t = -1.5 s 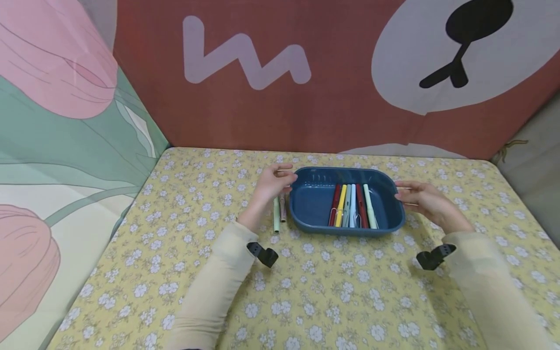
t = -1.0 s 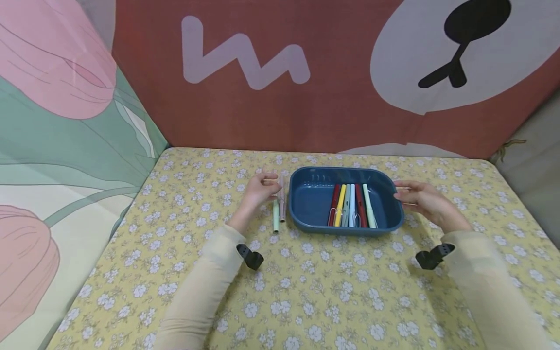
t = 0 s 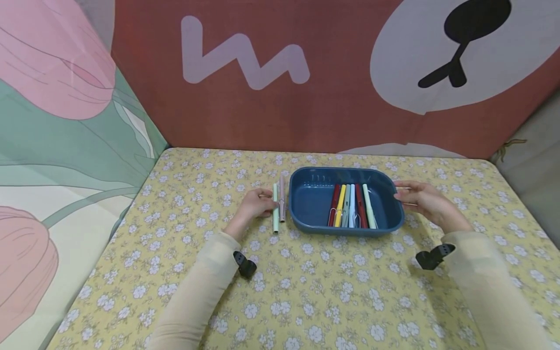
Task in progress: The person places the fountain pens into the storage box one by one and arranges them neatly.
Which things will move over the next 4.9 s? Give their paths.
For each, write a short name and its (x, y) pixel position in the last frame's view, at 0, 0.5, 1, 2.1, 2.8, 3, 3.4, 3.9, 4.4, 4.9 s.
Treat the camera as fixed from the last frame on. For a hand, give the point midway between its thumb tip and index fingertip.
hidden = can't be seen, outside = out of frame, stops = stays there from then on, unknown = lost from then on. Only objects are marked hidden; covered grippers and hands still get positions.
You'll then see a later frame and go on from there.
pale green fountain pen: (276, 208) (276, 207) (275, 207) (267, 201) (269, 190) (273, 189) (285, 187) (297, 187) (306, 188) (314, 187)
left hand: (278, 199) (279, 200) (279, 200) (270, 194) (272, 181) (276, 180) (287, 180) (301, 179) (310, 178) (319, 178)

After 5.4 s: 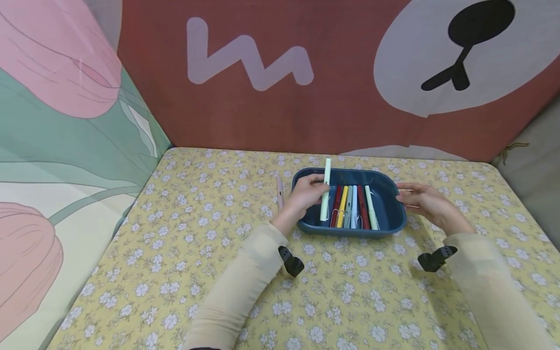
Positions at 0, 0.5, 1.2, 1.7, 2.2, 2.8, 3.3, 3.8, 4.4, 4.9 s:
pale green fountain pen: (326, 191) (332, 195) (331, 199) (330, 202) stops
left hand: (331, 181) (336, 188) (334, 193) (334, 198) (334, 202) (335, 206) (334, 206) (334, 205) (337, 184) (325, 166)

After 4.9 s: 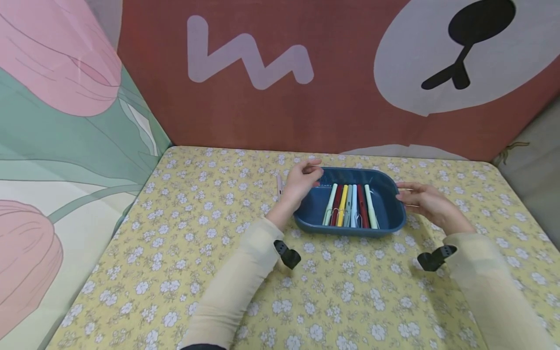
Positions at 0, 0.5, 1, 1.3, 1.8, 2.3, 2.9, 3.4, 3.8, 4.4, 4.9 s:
pale pink fountain pen: (280, 193) (280, 193) (280, 193) (280, 193) (280, 193) (280, 193) (282, 197) (281, 199) (278, 193) (275, 181) (281, 171)
left hand: (325, 165) (295, 162) (282, 172) (279, 176) (279, 186) (283, 193) (285, 195) (285, 195) (282, 190) (278, 177) (283, 169)

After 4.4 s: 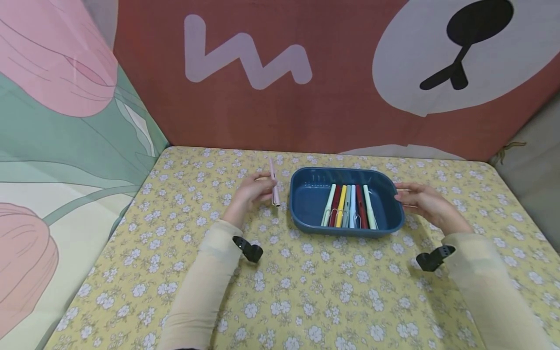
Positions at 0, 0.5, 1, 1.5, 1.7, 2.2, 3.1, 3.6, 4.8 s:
pale pink fountain pen: (274, 182) (280, 172) (295, 171) (309, 177) (315, 181) (325, 188) (326, 196) (325, 199) (323, 204)
left hand: (276, 177) (282, 170) (298, 170) (314, 176) (320, 180) (331, 187) (332, 197) (328, 200) (321, 208)

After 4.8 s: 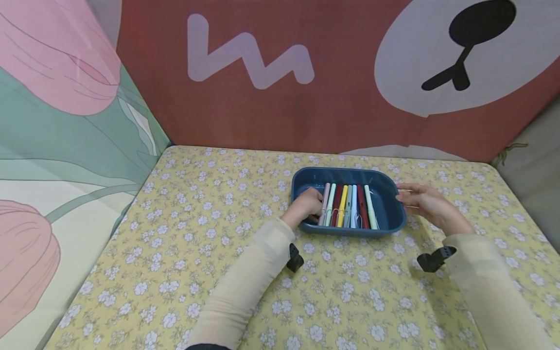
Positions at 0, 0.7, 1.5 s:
left hand: (322, 208) (322, 203) (320, 171)

